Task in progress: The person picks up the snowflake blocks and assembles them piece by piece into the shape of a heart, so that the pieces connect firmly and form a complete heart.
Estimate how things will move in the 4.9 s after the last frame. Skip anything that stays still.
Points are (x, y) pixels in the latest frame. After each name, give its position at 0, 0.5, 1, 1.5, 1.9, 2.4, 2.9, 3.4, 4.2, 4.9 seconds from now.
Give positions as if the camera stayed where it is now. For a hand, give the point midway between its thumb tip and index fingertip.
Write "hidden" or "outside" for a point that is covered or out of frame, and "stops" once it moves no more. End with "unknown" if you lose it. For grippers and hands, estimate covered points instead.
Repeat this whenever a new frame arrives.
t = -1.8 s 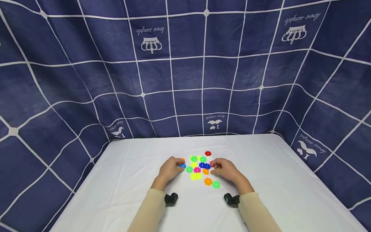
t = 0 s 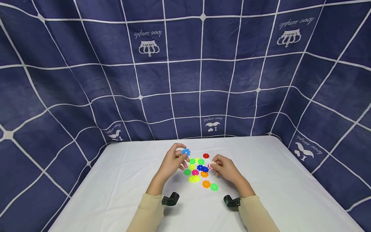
light blue snowflake block: (186, 152) (195, 150) (192, 149) (194, 151) (194, 151) (194, 151) (190, 149) (191, 149) (193, 151) (194, 151)
white snowflake block: (210, 165) (209, 153) (201, 149) (201, 150) (201, 151) (200, 151) (195, 152) hidden hidden hidden
pink snowflake block: (210, 166) (210, 166) (210, 166) (210, 166) (210, 166) (210, 166) (210, 166) (210, 166) (211, 166) (207, 154)
left hand: (185, 153) (194, 150) stops
right hand: (210, 167) (207, 155) (200, 149) (199, 152) (199, 152) (199, 153) (202, 151) (211, 164) (211, 168) (207, 153)

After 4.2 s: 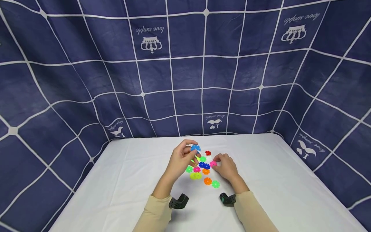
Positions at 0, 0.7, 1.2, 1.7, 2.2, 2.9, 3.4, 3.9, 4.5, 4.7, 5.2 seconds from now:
light blue snowflake block: (195, 148) (197, 149) (198, 151) (198, 152) (198, 153) (197, 154) (194, 157) (189, 154) (186, 151) (188, 150) (191, 151)
pink snowflake block: (213, 164) (209, 152) (208, 147) (204, 150) (202, 151) (203, 154) (200, 155) (193, 150) (188, 147) stops
left hand: (196, 148) (195, 149) (197, 150) (197, 151) (196, 152) (196, 154) (198, 158) (194, 152) (192, 147) (193, 148) (192, 151)
right hand: (212, 166) (209, 151) (207, 147) (204, 150) (201, 152) (202, 152) (198, 153) (207, 153) (205, 167) stops

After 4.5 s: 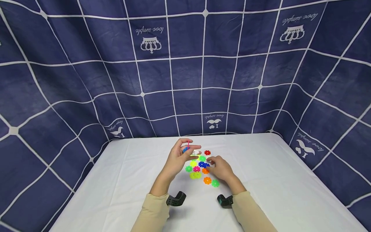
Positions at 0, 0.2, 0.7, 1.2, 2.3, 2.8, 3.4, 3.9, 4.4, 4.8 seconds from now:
light blue snowflake block: (185, 150) (188, 150) (190, 151) (192, 150) (194, 152) (194, 151) (193, 151) (195, 154) (193, 156) (192, 158)
pink snowflake block: (188, 146) (190, 145) (189, 147) (188, 148) (189, 150) (189, 150) (189, 149) (190, 153) (186, 155) (183, 154)
dark blue snowflake block: (206, 166) (207, 166) (208, 166) (211, 152) (206, 146) (205, 147) (203, 146) (203, 148) (198, 147) (194, 144)
left hand: (192, 146) (192, 147) (192, 151) (191, 151) (196, 152) (196, 153) (197, 152) (199, 151) (197, 149) (193, 147)
right hand: (205, 166) (205, 168) (206, 168) (210, 153) (205, 146) (203, 147) (202, 147) (202, 148) (204, 145) (200, 157)

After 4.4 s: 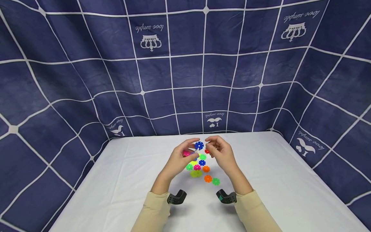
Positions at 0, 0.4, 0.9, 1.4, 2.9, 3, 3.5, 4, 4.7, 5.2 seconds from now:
yellow snowflake block: (198, 173) (198, 173) (198, 173) (198, 173) (205, 146) stops
right hand: (204, 144) (200, 156) (196, 170) (196, 176) (203, 148) (204, 147) (202, 145) stops

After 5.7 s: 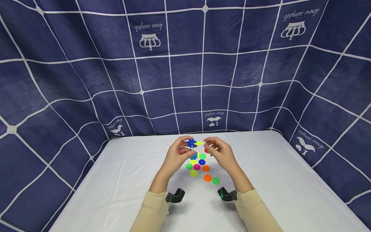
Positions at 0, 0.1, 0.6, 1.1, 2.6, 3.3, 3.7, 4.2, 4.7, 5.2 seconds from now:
light blue snowflake block: (194, 157) (194, 157) (193, 156) (194, 156) (190, 158) (196, 158) (197, 160) stops
dark blue snowflake block: (192, 143) (191, 143) (191, 143) (191, 143) (188, 146) (188, 149) (190, 151) stops
orange snowflake block: (206, 168) (206, 168) (206, 168) (206, 168) (208, 158) (207, 145) (205, 146) stops
left hand: (193, 146) (192, 146) (191, 146) (191, 146) (191, 145) (195, 148) (196, 150) (197, 151) (198, 152) (200, 152)
right hand: (203, 145) (203, 146) (204, 158) (203, 168) (206, 159) (206, 145) (205, 145) stops

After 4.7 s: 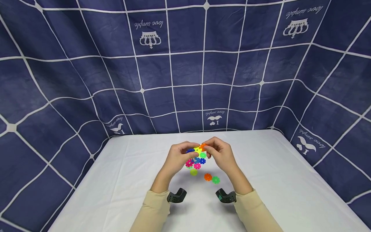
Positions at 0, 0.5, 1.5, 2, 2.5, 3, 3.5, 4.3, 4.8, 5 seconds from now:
yellow snowflake block: (198, 150) (199, 150) (194, 147) (193, 147) (193, 147) (193, 147) (191, 146) (194, 150) stops
orange snowflake block: (203, 147) (204, 146) (199, 143) (198, 143) (198, 144) (197, 144) (196, 143) (199, 147) stops
dark blue snowflake block: (202, 161) (202, 161) (202, 161) (202, 161) (203, 162) (203, 160) (206, 141) (207, 146) (206, 148) (205, 148)
left hand: (198, 151) (200, 151) (196, 145) (195, 145) (195, 146) (195, 146) (193, 145) (196, 149) stops
right hand: (202, 148) (204, 146) (202, 153) (199, 163) (200, 165) (201, 161) (203, 142) (204, 145) (201, 149) (201, 148)

